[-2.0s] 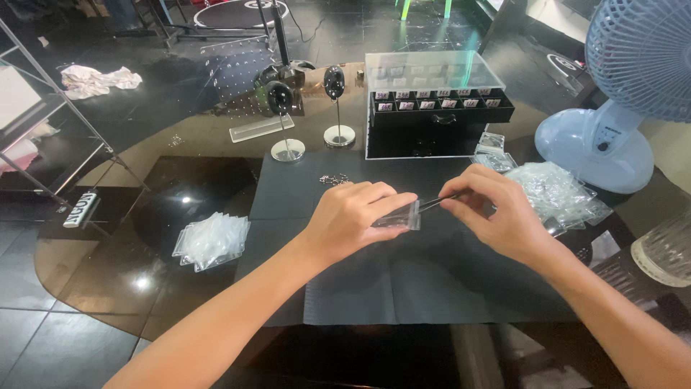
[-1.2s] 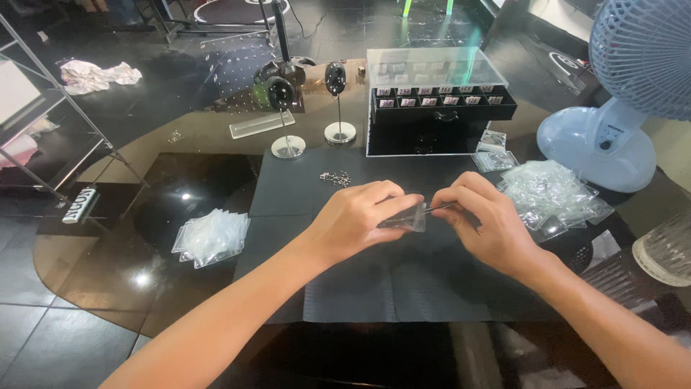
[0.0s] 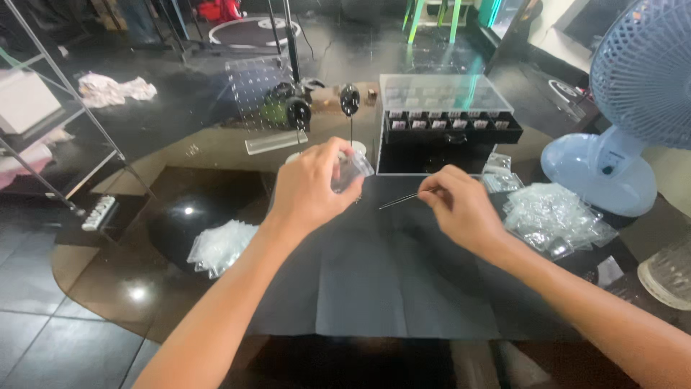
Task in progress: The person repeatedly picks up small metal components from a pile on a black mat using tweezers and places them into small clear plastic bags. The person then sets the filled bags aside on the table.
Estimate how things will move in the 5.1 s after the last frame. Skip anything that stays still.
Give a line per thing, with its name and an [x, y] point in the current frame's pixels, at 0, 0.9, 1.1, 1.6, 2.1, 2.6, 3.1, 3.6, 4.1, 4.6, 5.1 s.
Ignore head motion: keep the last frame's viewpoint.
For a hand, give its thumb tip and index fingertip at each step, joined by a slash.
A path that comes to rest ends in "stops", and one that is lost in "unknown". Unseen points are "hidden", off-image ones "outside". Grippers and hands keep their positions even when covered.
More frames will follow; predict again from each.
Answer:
metal tweezers: [410, 198] [455, 219] [488, 250] [494, 259] stops
small clear zip bag: [352, 170] [355, 171] [362, 179] [367, 187] [214, 246] hidden hidden hidden hidden hidden hidden
small clear zip bag: hidden hidden hidden hidden hidden hidden hidden hidden [543, 208] [443, 227] [418, 251]
left hand: [360, 182]/[348, 159] [364, 181]/[353, 162] [372, 191]/[361, 169] [374, 208]/[373, 178] [219, 258]/[225, 231] [359, 239]/[363, 211] [395, 245]/[387, 233] [393, 245]/[386, 232] [391, 246]/[386, 232] [417, 211]/[416, 207] [425, 231]/[431, 220]
right hand: [424, 194]/[424, 193] [475, 213]/[475, 207] [508, 252]/[502, 243] [464, 255]/[459, 238] [490, 212]/[489, 214] [527, 212]/[529, 199] [524, 210]/[525, 193] [542, 204]/[557, 184] [526, 215]/[527, 204] [458, 208]/[454, 207] [433, 232]/[430, 242]

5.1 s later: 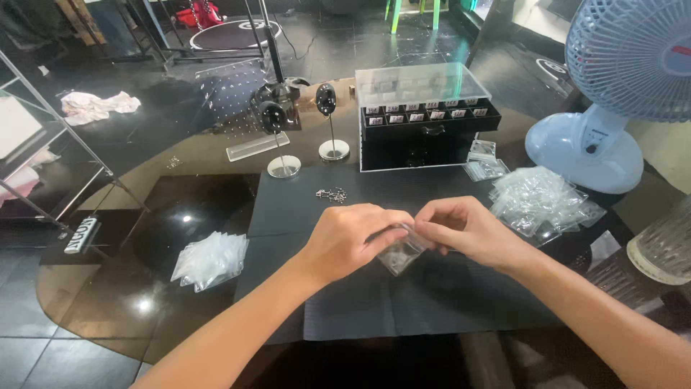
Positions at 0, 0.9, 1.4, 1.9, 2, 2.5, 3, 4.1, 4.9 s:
metal tweezers: [484, 252] [484, 252] [484, 252] [484, 252] [484, 252] [484, 252] [484, 252] [439, 224] [420, 220]
small clear zip bag: [402, 250] [392, 232] [392, 226] [399, 227] [398, 226] [396, 234] [383, 219] [385, 221] [389, 229]
left hand: [406, 230]/[411, 218] [409, 248]/[398, 216] [401, 232]/[404, 208] [408, 231]/[414, 208] [403, 229]/[408, 215] [412, 247]/[393, 230] [395, 226]/[395, 201] [399, 228]/[398, 202] [401, 238]/[403, 209]
right hand: [416, 229]/[414, 239] [409, 227]/[404, 228] [415, 224]/[413, 222] [417, 229]/[413, 227] [416, 231]/[411, 228] [415, 227]/[409, 223] [463, 233]/[471, 232] [455, 236]/[454, 235] [425, 221]/[421, 218]

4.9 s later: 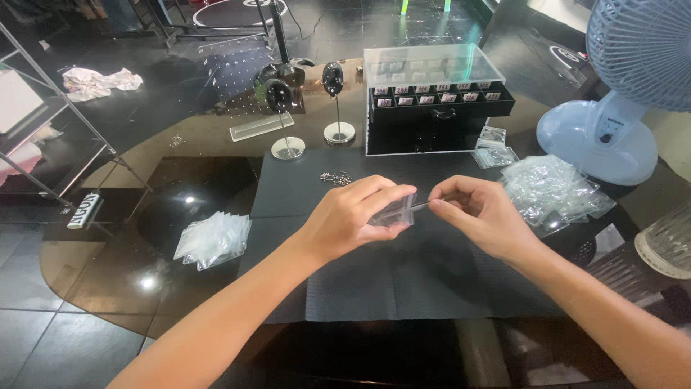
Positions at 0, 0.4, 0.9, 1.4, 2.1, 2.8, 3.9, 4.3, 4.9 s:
metal tweezers: [424, 205] [428, 207] [430, 201] [390, 171] [408, 188] [474, 243] stops
small clear zip bag: [393, 213] [397, 217] [395, 214] [308, 140] [317, 152] [247, 187] hidden hidden hidden
small clear zip bag: hidden hidden hidden hidden hidden hidden hidden [534, 173] [408, 202]
left hand: [405, 222]/[409, 193] [405, 225]/[411, 199] [408, 227]/[412, 196] [322, 151]/[317, 120] [334, 163]/[329, 133] [267, 203]/[271, 174] [387, 227]/[393, 217] [386, 215]/[390, 208] [395, 201]/[404, 185]
right hand: [431, 205]/[426, 203] [428, 215]/[419, 210] [436, 206]/[429, 197] [407, 168]/[404, 161] [433, 179]/[432, 173] [503, 244]/[495, 234] [521, 183]/[517, 169] [512, 167]/[519, 163] [426, 191]/[420, 204]

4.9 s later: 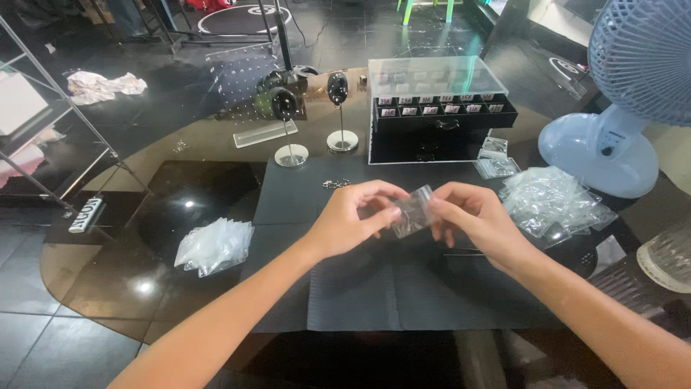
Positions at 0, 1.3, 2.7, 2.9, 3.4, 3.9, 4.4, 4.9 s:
metal tweezers: [471, 253] [471, 253] [471, 253] [471, 253] [472, 239] [438, 222] [446, 204] [454, 212]
small clear zip bag: [411, 213] [406, 246] [397, 220] [390, 216] [387, 213] [394, 219] [393, 215] [398, 218]
left hand: [399, 212]/[408, 196] [408, 229]/[399, 223] [406, 229]/[408, 203] [398, 219]/[403, 202] [395, 218]/[400, 198] [403, 228]/[408, 204] [403, 226]/[404, 200] [408, 230]/[408, 202]
right hand: [430, 202]/[424, 215] [416, 234]/[411, 238] [433, 226]/[426, 219] [471, 255]/[481, 249] [477, 244]/[475, 246] [447, 226]/[444, 225] [461, 206]/[459, 206] [449, 216]/[440, 208]

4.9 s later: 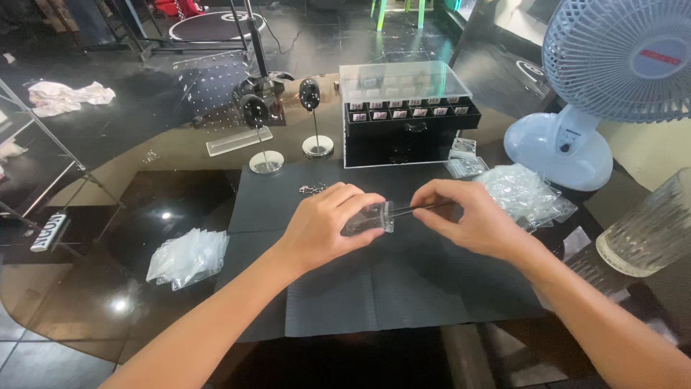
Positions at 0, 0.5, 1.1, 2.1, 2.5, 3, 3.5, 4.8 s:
metal tweezers: [419, 209] [409, 216] [411, 212] [411, 203] [418, 191] [408, 203] [376, 200] [476, 255]
small clear zip bag: [370, 218] [374, 223] [372, 220] [370, 217] [349, 200] [174, 248] hidden hidden
tiny metal component: hidden hidden hidden hidden [383, 194] [377, 206] [352, 203] hidden
left hand: [381, 230]/[380, 202] [383, 234]/[382, 206] [379, 229]/[382, 204] [381, 228]/[382, 201] [360, 213]/[358, 181] [186, 261]/[186, 233] [269, 257]/[269, 250] [290, 286]/[274, 291]
right hand: [419, 213]/[411, 206] [406, 223]/[397, 213] [409, 220]/[402, 212] [414, 205]/[409, 201] [430, 188]/[428, 184] [425, 197]/[422, 200] [395, 195]/[392, 192] [482, 254]/[482, 256]

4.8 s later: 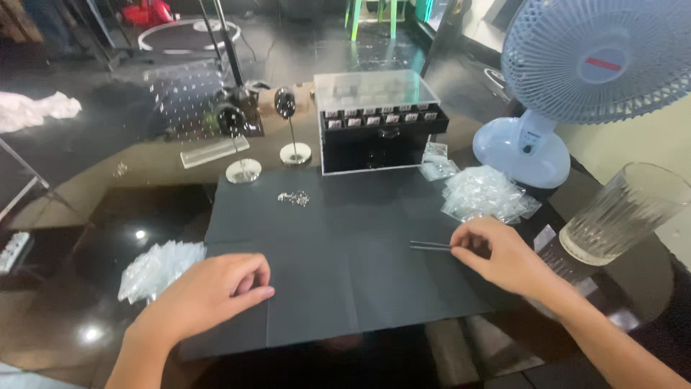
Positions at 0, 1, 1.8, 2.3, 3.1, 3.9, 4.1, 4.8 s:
small clear zip bag: hidden hidden [431, 197] [356, 218] [347, 241] [362, 240] [354, 235] [345, 222]
left hand: [268, 291]/[252, 297] [319, 233]/[308, 237] [335, 232]/[332, 230] [348, 208]/[348, 216] [354, 230]/[351, 229] [362, 235]/[349, 235] [362, 235]/[353, 222] [346, 231]/[354, 208]
right hand: [455, 250]/[455, 252] [473, 182]/[473, 171] [430, 186]/[429, 187] [367, 209]/[362, 219] [359, 231]/[351, 235] [365, 237]/[359, 240] [365, 224]/[357, 225] [415, 214]/[406, 207]

